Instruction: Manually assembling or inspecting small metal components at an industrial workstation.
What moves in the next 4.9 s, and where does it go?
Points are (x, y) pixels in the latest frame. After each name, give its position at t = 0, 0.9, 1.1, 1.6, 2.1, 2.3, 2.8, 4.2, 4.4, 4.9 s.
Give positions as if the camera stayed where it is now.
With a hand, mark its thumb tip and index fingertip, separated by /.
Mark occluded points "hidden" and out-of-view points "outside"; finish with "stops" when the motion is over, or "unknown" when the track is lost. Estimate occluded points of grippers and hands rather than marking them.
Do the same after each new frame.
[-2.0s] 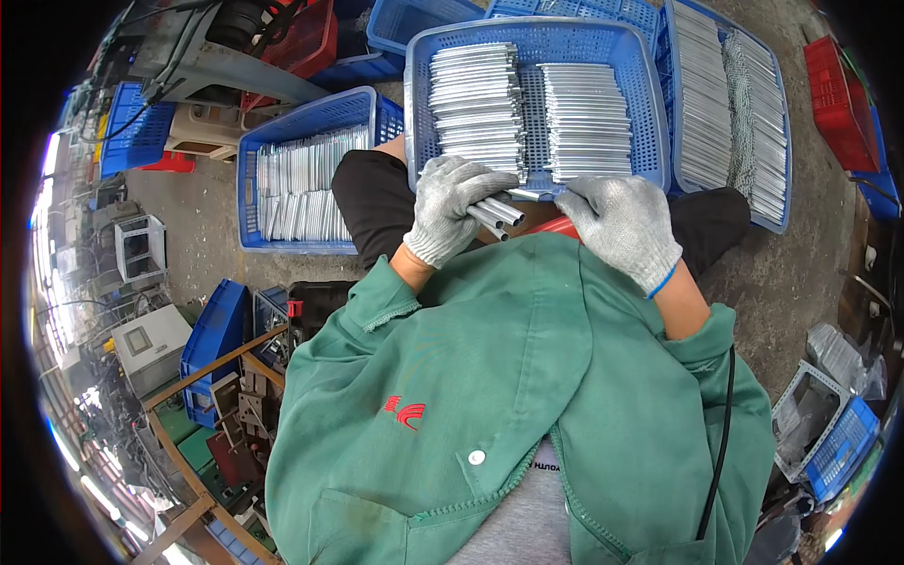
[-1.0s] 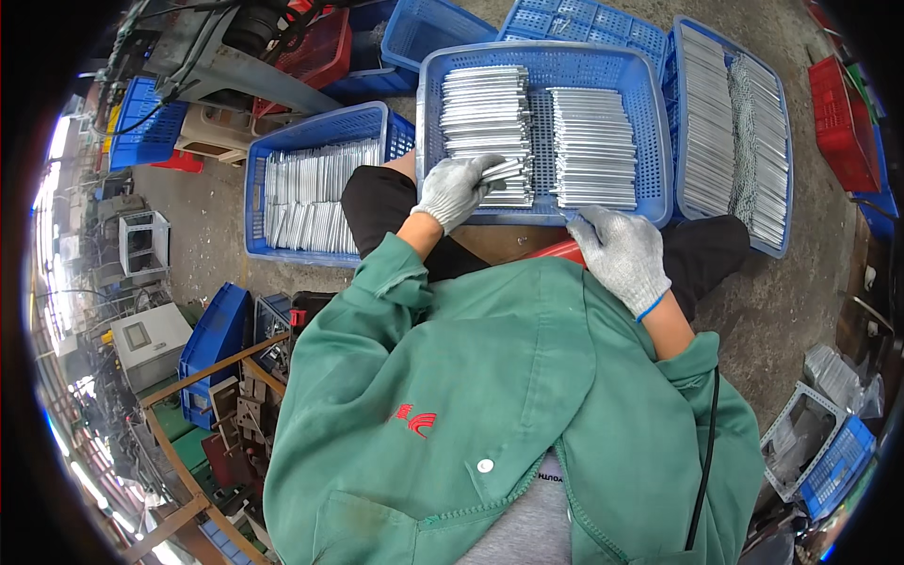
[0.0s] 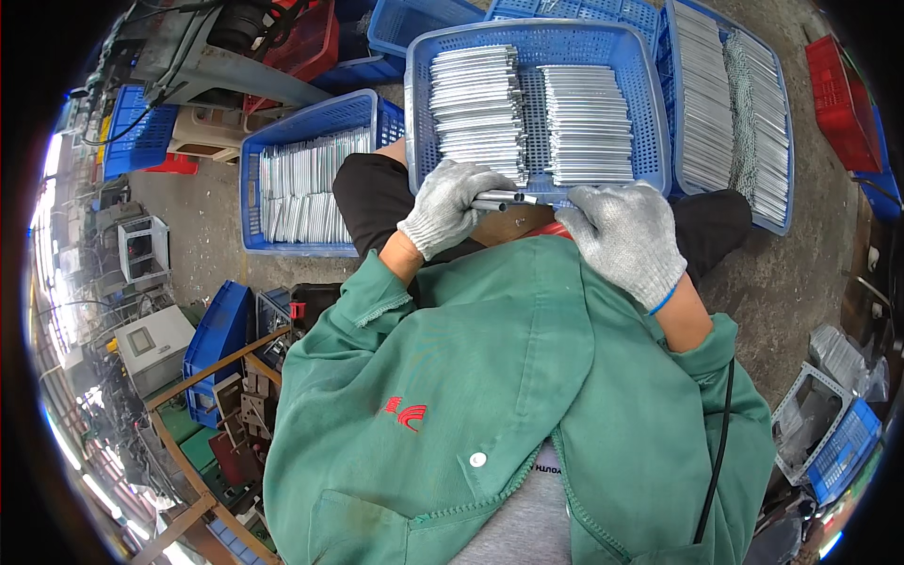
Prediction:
bunch of silver metal tubes: (493, 199) (503, 215) (501, 214) (495, 196) (488, 150) (484, 168) (502, 195) (497, 197) (486, 160) (495, 150)
blue-handled deburring tool: (562, 205) (558, 212) (563, 204) (559, 191) (571, 190) (566, 189) (558, 200) (551, 193) (564, 190) (577, 180)
left hand: (508, 212)/(509, 186) (499, 205)/(509, 186) (500, 205)/(508, 185) (489, 189)/(500, 170) (475, 161)/(482, 148) (483, 178)/(492, 163) (500, 204)/(509, 184) (496, 199)/(506, 176) (489, 167)/(499, 148) (496, 156)/(496, 143)
right hand: (573, 213)/(582, 210) (571, 215)/(575, 207) (571, 211)/(574, 204) (565, 203)/(573, 203) (576, 197)/(581, 193) (572, 198)/(578, 193) (569, 206)/(576, 204) (559, 204)/(567, 209) (567, 197)/(579, 200) (581, 188)/(591, 186)

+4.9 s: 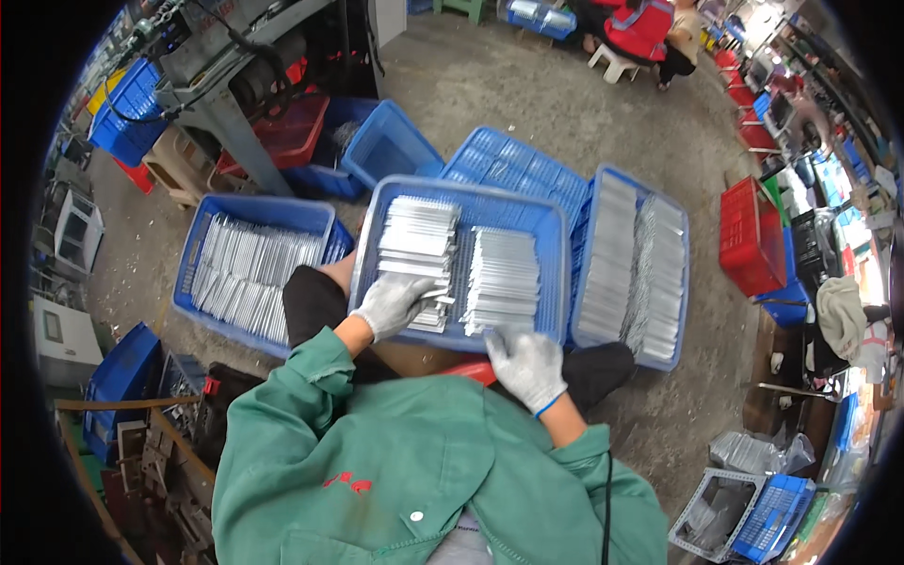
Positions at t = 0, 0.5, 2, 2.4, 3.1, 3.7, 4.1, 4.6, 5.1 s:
bunch of silver metal tubes: (428, 295) (432, 318) (429, 338) (426, 338) (417, 321) (427, 333) (425, 328) (427, 331) (422, 324)
blue-handled deburring tool: (492, 332) (485, 337) (478, 343) (472, 344) (480, 337) (473, 346) stops
left hand: (428, 300)/(430, 289) (429, 321)/(435, 312) (440, 338)/(440, 322) (438, 336)/(439, 320) (423, 314)/(424, 306) (434, 342)/(437, 328) (438, 344)/(442, 328) (438, 341)/(444, 328) (433, 336)/(438, 323)
right hand: (493, 339)/(502, 337) (492, 345)/(496, 339) (483, 351)/(489, 350) (478, 353)/(485, 353) (483, 345)/(490, 341) (479, 349)/(485, 344) (477, 354)/(483, 354) (475, 352)/(483, 356) (470, 351)/(476, 358)

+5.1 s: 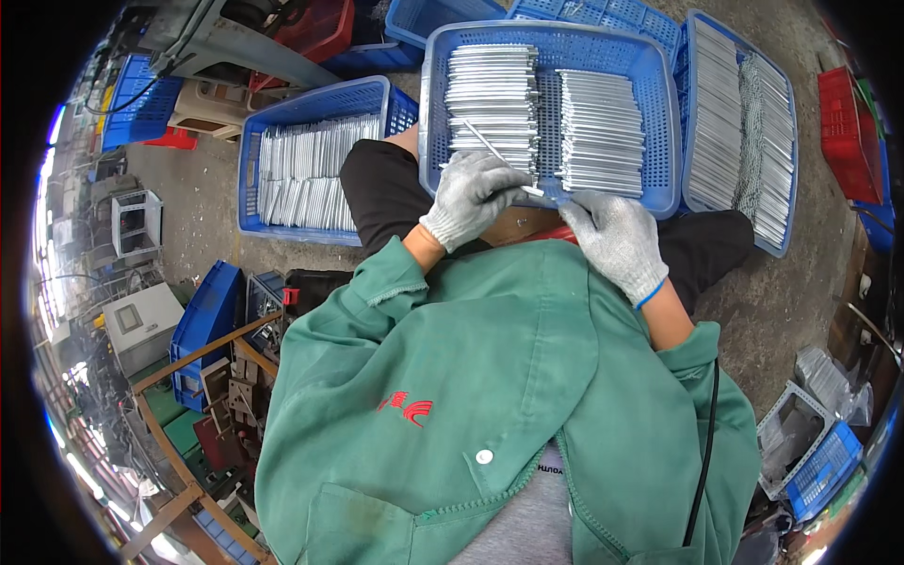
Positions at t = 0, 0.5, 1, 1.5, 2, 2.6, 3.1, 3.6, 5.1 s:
bunch of silver metal tubes: (506, 182) (492, 153) hidden hidden hidden hidden hidden hidden hidden
blue-handled deburring tool: (564, 202) (541, 201) (768, 218) (717, 98) (681, 111) (646, 270) (637, 251) (672, 212) (576, 205)
bunch of silver metal tubes: hidden hidden hidden hidden hidden (610, 182) (619, 188) (607, 147) (500, 207)
left hand: (520, 195)/(525, 180) (480, 155)/(485, 140) (506, 148)/(513, 131) (692, 514)/(701, 527) outside (612, 192)/(607, 172) (627, 206)/(603, 185) (618, 187)/(614, 182) (487, 214)/(506, 191)
right hand: (566, 211)/(575, 220) (542, 215)/(556, 227) (751, 245)/(746, 225) (721, 118)/(697, 136) (682, 121)/(682, 121) (651, 285)/(649, 261) (637, 268)/(636, 249) (665, 219)/(660, 211) (589, 210)/(594, 205)

